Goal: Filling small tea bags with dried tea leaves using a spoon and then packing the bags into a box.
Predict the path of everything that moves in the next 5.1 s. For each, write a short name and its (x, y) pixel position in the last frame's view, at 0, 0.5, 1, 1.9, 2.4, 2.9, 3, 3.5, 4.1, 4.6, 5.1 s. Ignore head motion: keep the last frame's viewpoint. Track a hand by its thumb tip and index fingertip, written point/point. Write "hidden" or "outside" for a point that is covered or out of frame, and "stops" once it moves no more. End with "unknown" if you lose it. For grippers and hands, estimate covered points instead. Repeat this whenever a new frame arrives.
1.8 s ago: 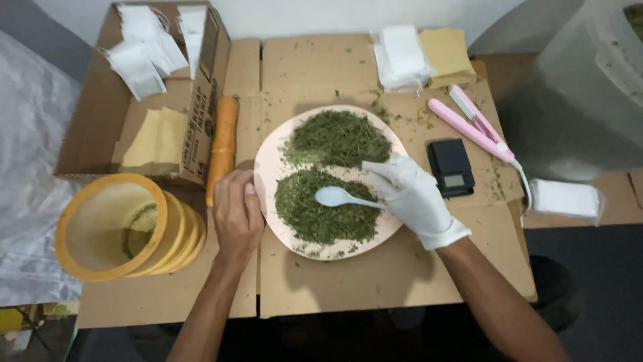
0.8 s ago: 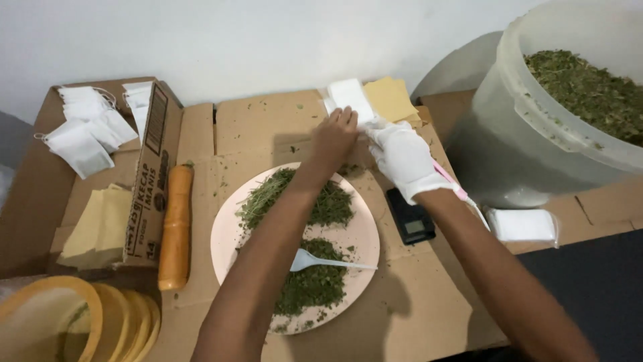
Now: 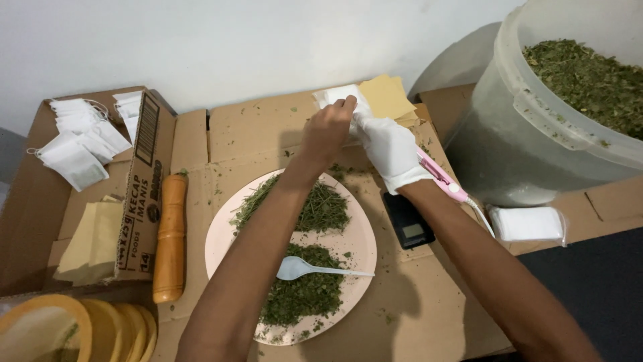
small white drawstring tea bag: (352, 111) (352, 111) (354, 117) (361, 120) (294, 219) (276, 268) (278, 267) (285, 261) (286, 261) (290, 258) (300, 259)
left hand: (349, 110)/(348, 110) (350, 107)/(347, 111) (352, 117)/(354, 114) (365, 133)/(361, 107) (291, 200)/(281, 172) (282, 260)/(264, 229) (283, 257)/(270, 234) (269, 254)/(272, 246) (267, 250)/(276, 240) (286, 253)/(293, 239) (295, 252)/(306, 245)
right hand: (363, 127)/(363, 122) (364, 126)/(368, 128) (362, 117)/(370, 126) (380, 121)/(378, 112) (313, 201)/(307, 192) (280, 252)/(278, 242) (276, 253)/(272, 243) (287, 249)/(278, 242) (303, 244)/(294, 237) (287, 262)/(280, 246) (303, 276)/(292, 267)

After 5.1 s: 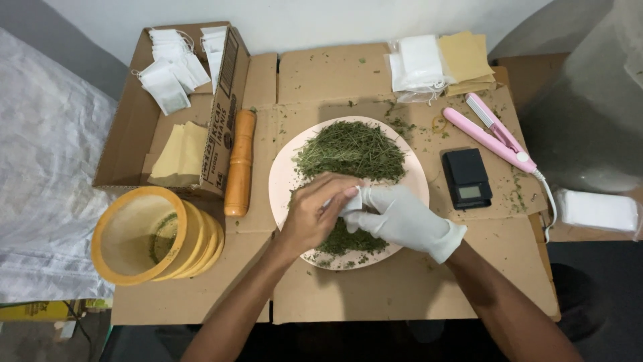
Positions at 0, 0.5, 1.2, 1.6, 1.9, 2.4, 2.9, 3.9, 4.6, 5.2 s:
small white drawstring tea bag: (353, 201) (333, 179) hidden hidden hidden hidden hidden (335, 189) (345, 206) (346, 205)
left hand: (351, 192)/(362, 188) (328, 171)/(335, 167) (403, 218)/(397, 212) (406, 230)/(398, 226) (398, 224)/(398, 221) (413, 242)/(404, 230) (414, 262)/(407, 260) (353, 209)/(340, 148) (348, 220)/(357, 181) (341, 200)/(351, 193)
right hand: (353, 218)/(343, 208) (352, 193)/(352, 183) (349, 182)/(361, 133) (342, 170)/(359, 141) (348, 178)/(364, 160) (351, 175)/(368, 177) (366, 165)/(379, 189) (341, 190)/(339, 189) (337, 206)/(340, 212) (344, 201)/(342, 205)

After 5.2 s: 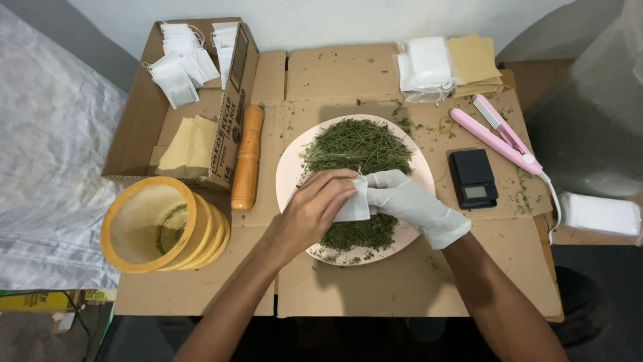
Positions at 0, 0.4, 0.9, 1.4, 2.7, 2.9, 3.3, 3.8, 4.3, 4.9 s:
white plastic spoon: hidden hidden hidden hidden (348, 178) (357, 163) (385, 157) (365, 157) (363, 165) (356, 169)
small white drawstring tea bag: (354, 201) (357, 198) (358, 203) (360, 204) (306, 183) (302, 190) (302, 190) (302, 191) (307, 191) (309, 193)
left hand: (349, 195)/(359, 189) (355, 197)/(360, 191) (354, 195)/(362, 192) (374, 231)/(374, 176) (328, 193)/(309, 160) (321, 199)/(306, 168) (320, 200)/(307, 169) (321, 203)/(308, 171) (326, 204)/(312, 173) (330, 206)/(315, 172)
right hand: (351, 197)/(349, 202) (356, 191)/(354, 194) (342, 203)/(347, 207) (354, 201)/(355, 206) (386, 194)/(376, 190) (400, 226)/(373, 178) (411, 147)/(401, 153) (392, 154)/(379, 155) (396, 156)/(382, 162) (394, 165)/(381, 165)

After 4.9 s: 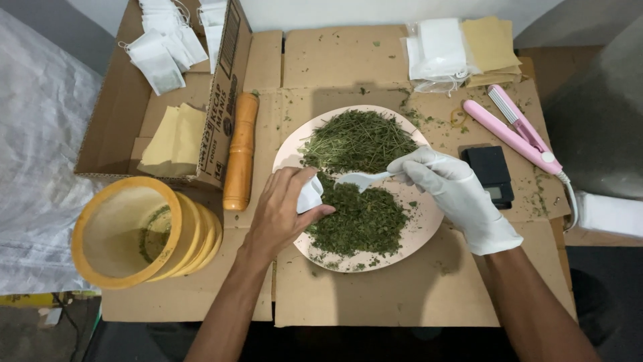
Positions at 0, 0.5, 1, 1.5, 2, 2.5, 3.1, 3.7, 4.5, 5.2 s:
white plastic spoon: (371, 178) (371, 178) (369, 177) (375, 169) (334, 180) (325, 190) (370, 162) (385, 176) (389, 194) (384, 166)
left hand: (333, 209)/(317, 171) (335, 208)/(318, 171) (336, 210)/(317, 171) (336, 211)/(318, 170) (337, 206)/(319, 168) (335, 204)/(317, 165) (333, 201)/(308, 151) stops
right hand: (405, 166)/(390, 165) (403, 167)/(389, 166) (407, 164)/(391, 164) (418, 153)/(402, 154) (352, 169)/(341, 169) (343, 190)/(331, 189) (407, 141)/(396, 145) (419, 149)/(407, 157) (415, 149)/(405, 165) (419, 144)/(405, 153)

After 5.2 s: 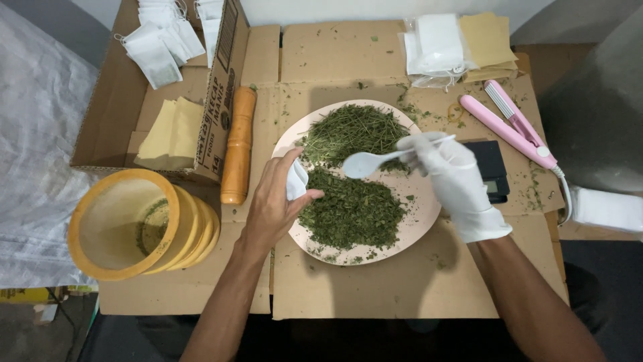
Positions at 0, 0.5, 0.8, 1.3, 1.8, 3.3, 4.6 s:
white plastic spoon: (381, 159) (367, 165) (365, 169) (368, 159) (369, 158) (371, 171) (329, 165)
small white drawstring tea bag: (296, 179) (297, 179) (297, 179) (296, 178) (296, 179) (298, 182) (308, 185)
left hand: (328, 193)/(304, 145) (328, 193)/(303, 145) (328, 192)/(303, 143) (328, 192)/(302, 144) (327, 192)/(301, 144) (329, 198)/(304, 148) (334, 203)/(317, 158)
right hand: (415, 136)/(401, 146) (396, 159)/(380, 157) (393, 162)/(379, 159) (398, 158)/(383, 154) (398, 157)/(384, 154) (403, 150)/(386, 155) (344, 133)/(334, 145)

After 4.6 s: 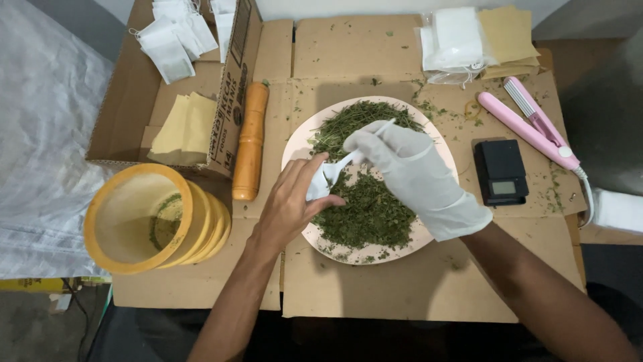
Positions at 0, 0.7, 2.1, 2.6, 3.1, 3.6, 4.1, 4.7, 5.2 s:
white plastic spoon: (343, 164) (326, 172) (358, 159) (358, 170) (369, 170) (379, 159) (337, 165) (351, 159) (362, 154)
small white drawstring tea bag: (320, 183) (315, 184) (295, 178) (295, 179) (298, 179) (308, 182) (311, 183) (304, 181) (302, 177)
left hand: (345, 202)/(329, 156) (343, 200)/(324, 158) (328, 189)/(306, 148) (328, 190)/(306, 150) (330, 191)/(308, 149) (337, 197)/(320, 153) (339, 197)/(324, 158) (321, 184)/(313, 156) (332, 186)/(313, 156)
right hand: (358, 131)/(347, 143) (332, 145)/(317, 151) (388, 159)/(373, 152) (385, 166)/(370, 157) (396, 151)/(382, 156) (414, 133)/(399, 139) (358, 138)/(347, 142) (362, 181)/(339, 189) (384, 140)/(375, 137)

